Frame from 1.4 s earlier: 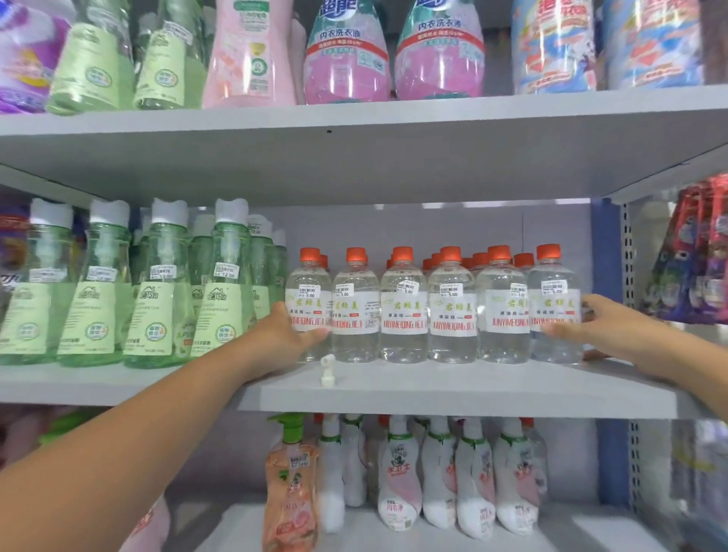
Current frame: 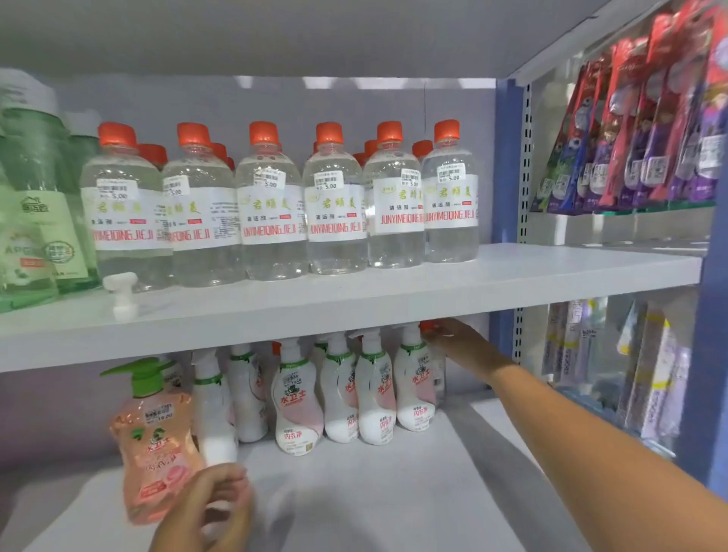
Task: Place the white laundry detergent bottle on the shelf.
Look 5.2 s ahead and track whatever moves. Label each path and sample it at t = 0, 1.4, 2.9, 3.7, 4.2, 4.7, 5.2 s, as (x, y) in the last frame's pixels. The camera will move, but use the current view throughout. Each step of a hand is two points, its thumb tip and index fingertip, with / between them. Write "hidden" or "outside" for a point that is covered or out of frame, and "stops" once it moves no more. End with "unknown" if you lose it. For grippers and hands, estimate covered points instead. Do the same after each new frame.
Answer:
clear bottle with orange cap: (433, 362) (466, 381) (454, 388) (443, 392) (431, 410) (434, 458) outside
clear bottle with orange cap: hidden (395, 363) hidden (382, 432) (369, 439) (352, 467) outside
left hand: (268, 483)/(256, 466) (430, 381)/(400, 351) (414, 352)/(380, 323) (384, 413)/(368, 346) (399, 466)/(372, 425) (391, 514)/(353, 463) unknown
right hand: (421, 334)/(418, 330) (455, 401)/(469, 381) (448, 415)/(458, 385) (441, 417)/(446, 391) (429, 445)/(428, 404) (434, 517)/(432, 454) unknown

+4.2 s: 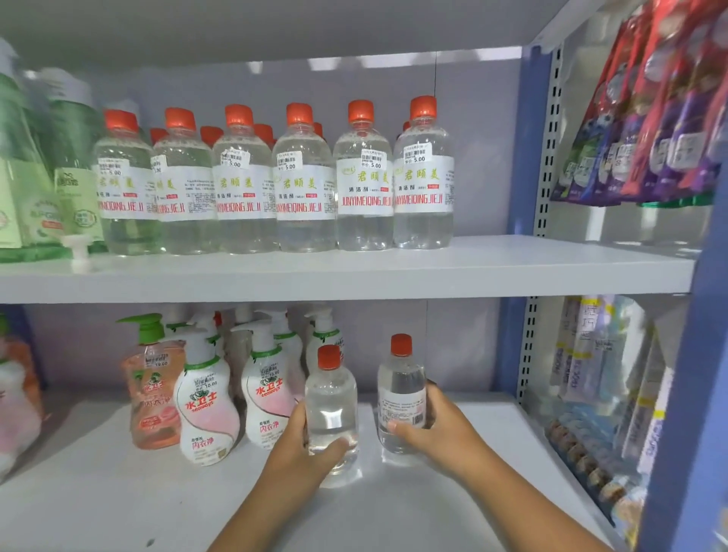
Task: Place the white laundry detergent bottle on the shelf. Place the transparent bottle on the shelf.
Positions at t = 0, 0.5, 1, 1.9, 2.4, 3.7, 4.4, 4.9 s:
clear bottle with orange cap: (402, 398) (375, 445) outside (349, 144) (450, 168) (432, 173) (432, 168) (431, 165)
clear bottle with orange cap: (331, 414) (300, 435) outside (141, 154) (333, 179) (357, 181) (357, 172) (360, 167)
left hand: (352, 444)/(335, 402) (322, 484)/(302, 431) outside (146, 158)/(128, 164) (363, 185)/(301, 172) (367, 219)/(340, 184) (364, 212)/(343, 176) (116, 441)/(114, 432)
right hand: (387, 430)/(400, 392) (359, 495)/(377, 437) outside (310, 184)/(349, 164) (426, 192)/(435, 183) (418, 216)/(435, 187) (415, 220)/(432, 194) (252, 406)/(266, 383)

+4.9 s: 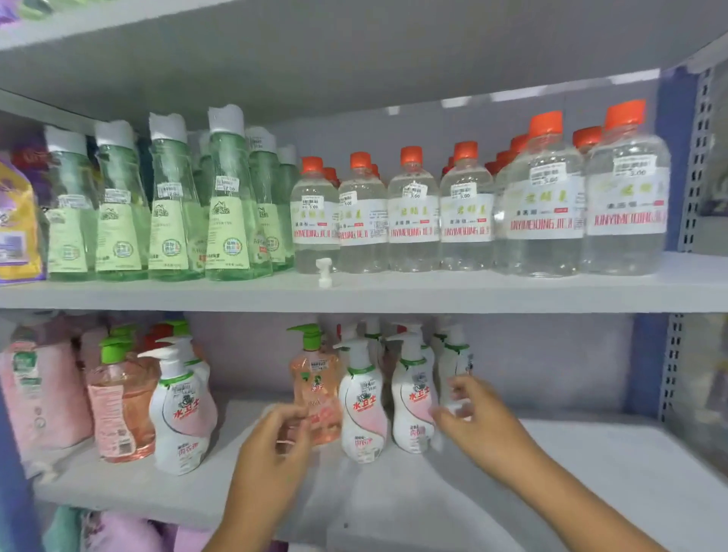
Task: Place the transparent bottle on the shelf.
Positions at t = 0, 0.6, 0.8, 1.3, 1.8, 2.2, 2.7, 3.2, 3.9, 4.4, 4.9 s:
clear bottle with orange cap: hidden hidden hidden hidden hidden hidden hidden (331, 357) (339, 363) (327, 384) (292, 403)
clear bottle with orange cap: hidden hidden hidden hidden hidden (402, 359) (402, 359) (402, 359) (402, 359) (396, 370) (378, 384)
white pump detergent bottle: (363, 404) (392, 412) (444, 417) (536, 402) (543, 396) stops
white pump detergent bottle: (413, 393) (413, 393) (413, 393) (413, 393) (413, 382) (436, 400) (488, 385) stops
white pump detergent bottle: hidden (455, 378) (455, 378) (455, 378) (453, 371) (523, 406) (637, 426) (631, 431) stops
white pump detergent bottle: (454, 366) (506, 389) (553, 388) (559, 362) (559, 362) hidden hidden hidden hidden hidden hidden
white pump detergent bottle: hidden (351, 375) (351, 375) (351, 375) (351, 375) (351, 375) (351, 375) (351, 375) (417, 387) (432, 379) (432, 379)
pink bottle with green pump: (315, 387) (315, 387) (315, 387) (315, 387) (315, 387) (315, 387) (315, 387) (286, 378) (249, 362) stops
left hand: (312, 432)/(316, 423) (397, 437)/(384, 400) (451, 442)/(436, 399) (540, 427)/(508, 401) (428, 398)/(403, 376) (447, 430)/(427, 396) (453, 403)/(441, 374) (305, 393)/(277, 383) (351, 346)/(338, 322) (346, 371)/(327, 360) (308, 405)/(299, 383)
right hand: (428, 409)/(437, 388) (471, 402)/(497, 400) (527, 401)/(544, 401) (576, 357)/(573, 345) (427, 371)/(457, 358) (492, 406)/(526, 373) (588, 434)/(654, 416) (374, 376)/(377, 362) (396, 405)/(418, 396) (382, 333)/(394, 329) (374, 345)/(381, 341)

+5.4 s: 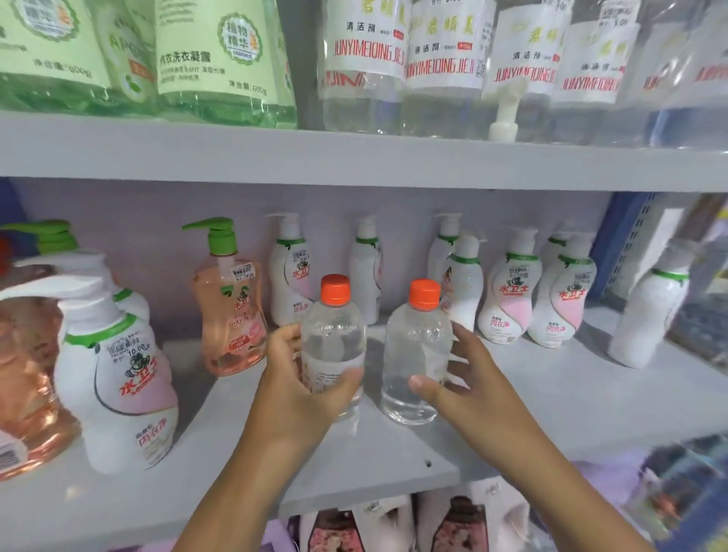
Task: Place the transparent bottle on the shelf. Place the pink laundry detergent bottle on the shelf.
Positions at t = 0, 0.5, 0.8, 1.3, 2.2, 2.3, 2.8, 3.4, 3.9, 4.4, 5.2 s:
clear bottle with orange cap: (333, 346) (370, 413) outside outside (611, 13) (602, 17) (585, 26) (565, 35) (574, 29) (569, 33) (566, 24)
clear bottle with orange cap: (416, 353) (482, 409) outside outside (702, 21) (699, 24) (688, 31) (719, 17) outside outside outside
left hand: (359, 378)/(315, 330) (416, 455)/(360, 388) outside/(620, 399) outside (723, 17)/(564, 16) (668, 36)/(563, 14) (651, 71)/(559, 32) (623, 84)/(543, 44) (672, 51)/(534, 31) (641, 65)/(540, 17) (683, 339)/(640, 214)
right hand: (407, 382)/(434, 320) (482, 473)/(486, 413) outside outside (695, 81)/outside (715, 65)/outside outside outside outside outside (715, 109)/(707, 96)

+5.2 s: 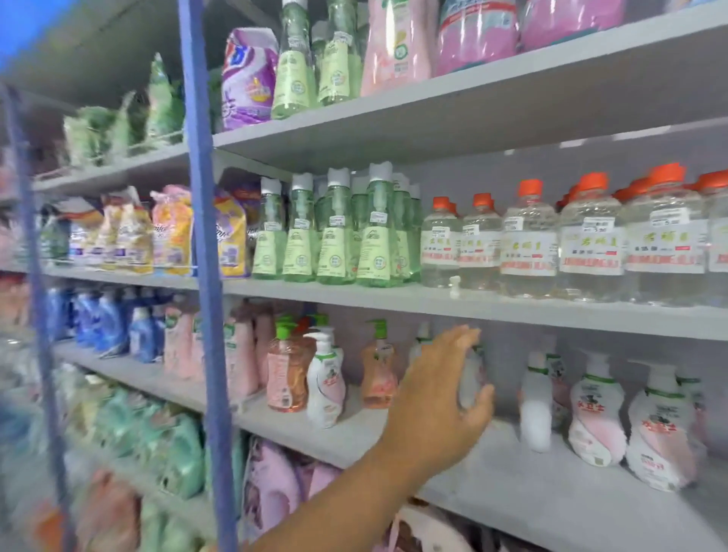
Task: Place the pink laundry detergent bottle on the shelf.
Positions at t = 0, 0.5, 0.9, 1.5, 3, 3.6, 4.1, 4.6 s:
clear bottle with orange cap: hidden hidden hidden hidden (277, 345) (277, 343) (263, 355) (246, 368)
white pump detergent bottle: (324, 381) (324, 381) (336, 378) (463, 383) hidden hidden hidden hidden
pink bottle with green pump: (286, 368) (286, 368) (288, 370) (468, 379) stops
pink bottle with green pump: hidden hidden (246, 325) (246, 325) (264, 355) (296, 340) stops
pink bottle with green pump: hidden (312, 349) (312, 349) (312, 349) (333, 341) stops
left hand: (484, 382)/(469, 330) (268, 391)/(267, 385) (292, 387)/(280, 365) (361, 394)/(356, 374) (297, 392)/(306, 369) (302, 360)/(293, 347) unknown
right hand: outside (350, 417)/(354, 401) (311, 377)/(343, 367) (445, 381)/(471, 371) (330, 333)/(337, 339) (305, 350)/(294, 335) (303, 337)/(310, 332) (274, 362)/(296, 359)

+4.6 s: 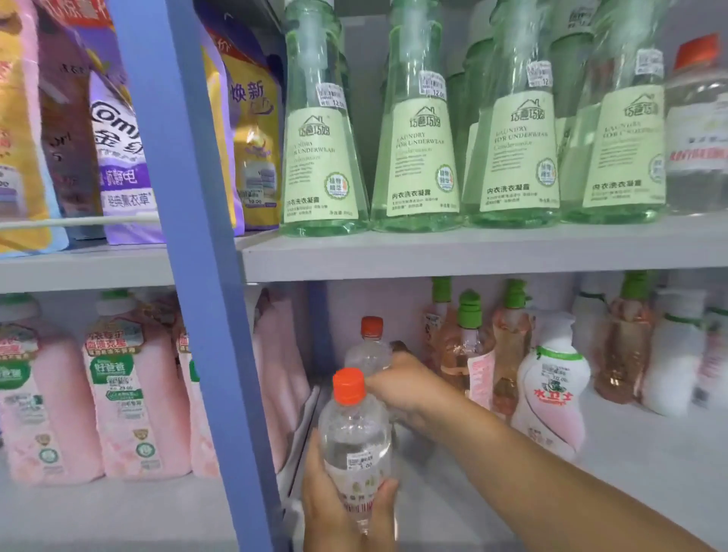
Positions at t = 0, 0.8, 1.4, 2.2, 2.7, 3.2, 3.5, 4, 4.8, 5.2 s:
clear bottle with orange cap: (355, 450) outside outside outside outside outside outside outside stops
clear bottle with orange cap: (371, 359) outside hidden outside outside outside outside outside stops
white pump detergent bottle: (551, 387) (551, 387) (551, 387) (551, 387) (551, 387) (551, 387) (551, 387) (551, 387) (537, 393) (704, 381)
pink bottle with green pump: (468, 355) (468, 355) (468, 355) (468, 355) (468, 355) (468, 355) (468, 355) (468, 355) (465, 363) (457, 369)
left hand: (365, 465)/(312, 396) outside/(692, 384) outside outside outside outside outside outside (550, 432)/(519, 386) (490, 393)/(446, 355)
right hand: (346, 397)/(358, 374) outside unknown

